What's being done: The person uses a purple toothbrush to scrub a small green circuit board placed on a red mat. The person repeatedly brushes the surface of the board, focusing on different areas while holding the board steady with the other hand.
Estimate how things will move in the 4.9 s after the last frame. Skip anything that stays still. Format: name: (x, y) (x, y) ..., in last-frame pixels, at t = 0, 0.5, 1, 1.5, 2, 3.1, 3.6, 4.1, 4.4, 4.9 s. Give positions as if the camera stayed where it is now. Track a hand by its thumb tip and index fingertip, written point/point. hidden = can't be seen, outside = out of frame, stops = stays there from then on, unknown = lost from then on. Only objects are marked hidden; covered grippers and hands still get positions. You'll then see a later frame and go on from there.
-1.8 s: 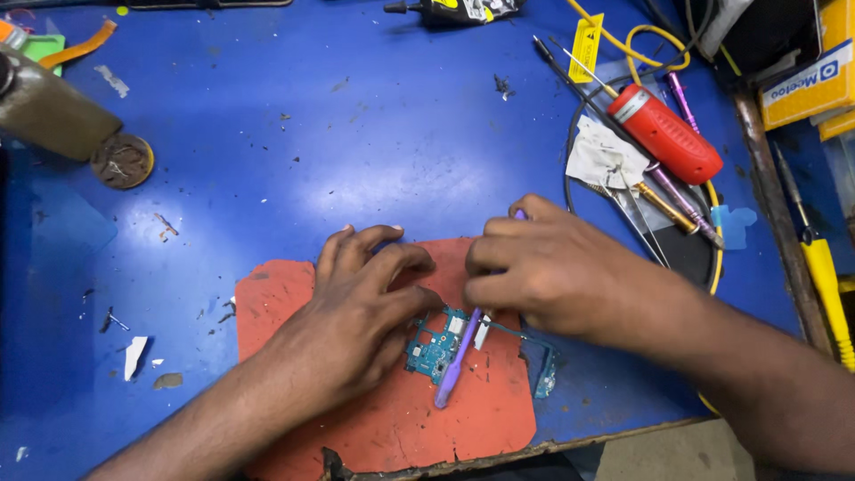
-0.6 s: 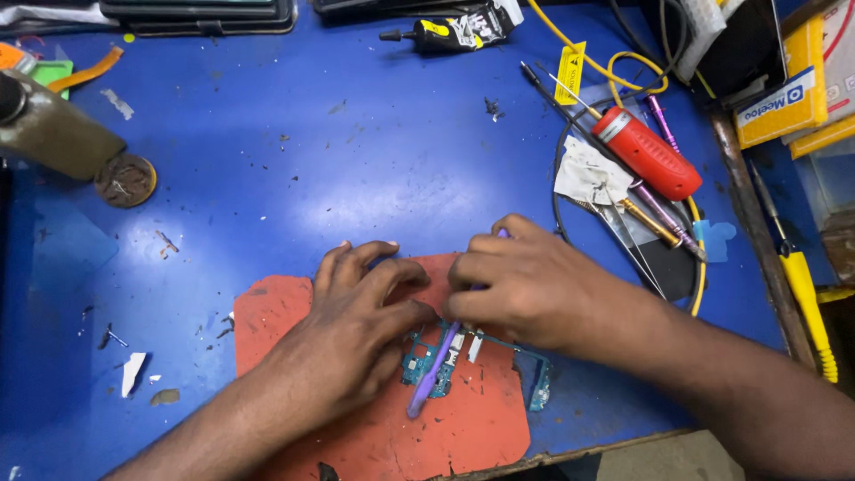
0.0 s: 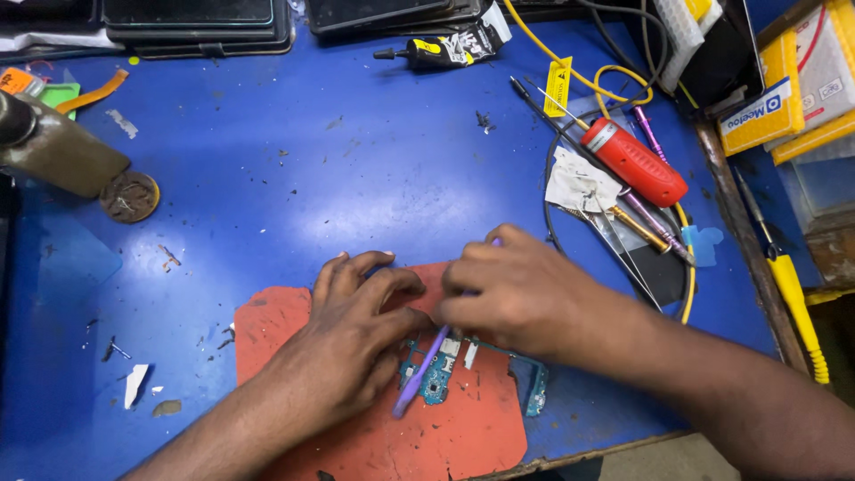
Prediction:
purple toothbrush: (426, 362) (429, 351) (450, 327) (445, 357) (458, 340) (470, 340) (460, 364) (476, 315) (477, 324) (459, 364)
right hand: (474, 320)/(455, 314) (476, 326)/(464, 321) (483, 301)/(474, 300) (489, 316)/(470, 312) (507, 303)/(478, 303) (512, 311)/(483, 306) (502, 321)/(489, 314) (506, 281)/(499, 282) (504, 288)/(494, 290) (502, 318)/(495, 312)

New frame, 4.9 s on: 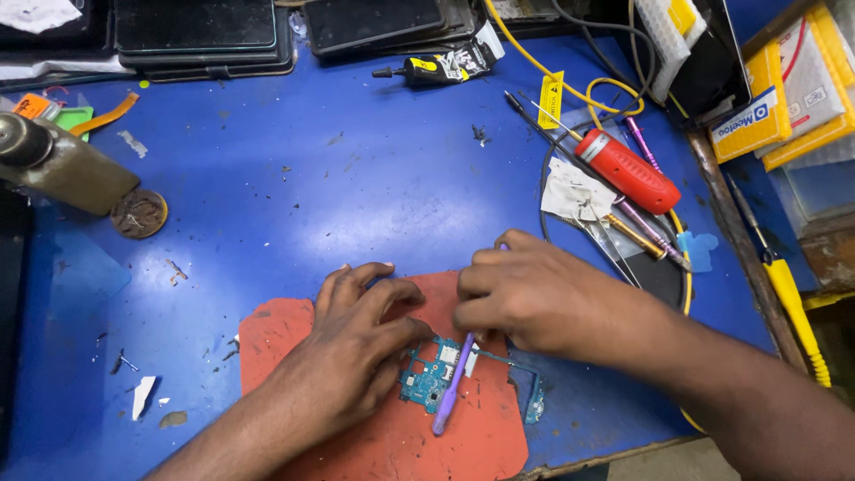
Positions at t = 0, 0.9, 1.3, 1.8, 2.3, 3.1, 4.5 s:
purple toothbrush: (458, 371) (454, 368) (456, 359) (458, 360) (462, 337) (450, 334) (447, 319)
small green circuit board: (433, 377) (431, 376) (431, 374) (431, 374) (428, 380) (428, 371) (413, 332)
left hand: (394, 361)/(424, 337) (397, 359)/(423, 338) (393, 359)/(424, 339) (394, 359)/(426, 342) (392, 363)/(424, 345) (391, 357)/(417, 331) (408, 369)/(387, 300)
right hand: (499, 325)/(492, 319) (491, 322)/(481, 317) (503, 318)/(488, 316) (501, 311)/(475, 314) (491, 301)/(476, 302) (493, 290)/(485, 294) (507, 302)/(485, 288)

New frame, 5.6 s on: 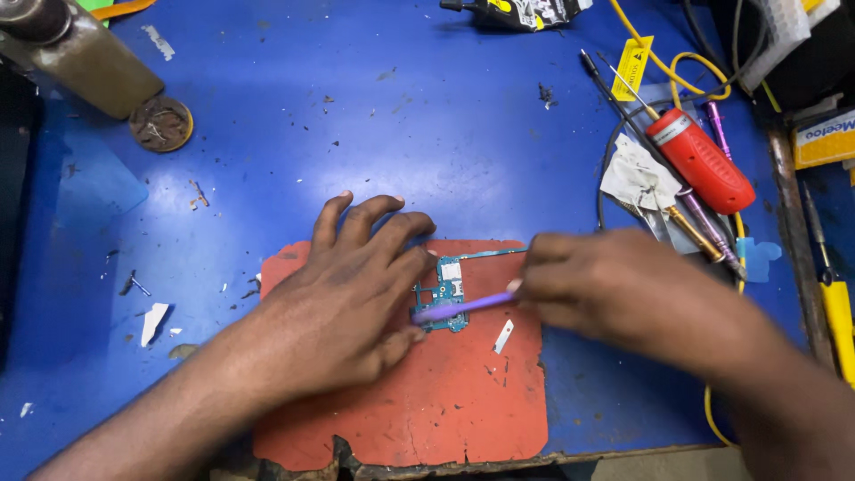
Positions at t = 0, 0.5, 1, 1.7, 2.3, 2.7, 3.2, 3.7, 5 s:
purple toothbrush: (476, 305) (495, 305) (477, 310) (500, 297) (495, 296) (512, 295) (476, 307) (489, 282) (470, 265)
left hand: (415, 339)/(422, 268) (392, 310)/(420, 271) (418, 299)/(421, 275) (415, 298)/(433, 265) (410, 295)/(435, 261) (412, 299)/(432, 267) (412, 297)/(432, 267) (415, 297)/(433, 271) (417, 307)/(427, 236)
right hand: (549, 313)/(535, 293) (559, 319)/(537, 300) (547, 311)/(520, 289) (553, 309)/(540, 284) (563, 308)/(540, 288) (556, 309)/(541, 284) (550, 314)/(526, 289) (561, 295)/(540, 272) (536, 280)/(526, 262)

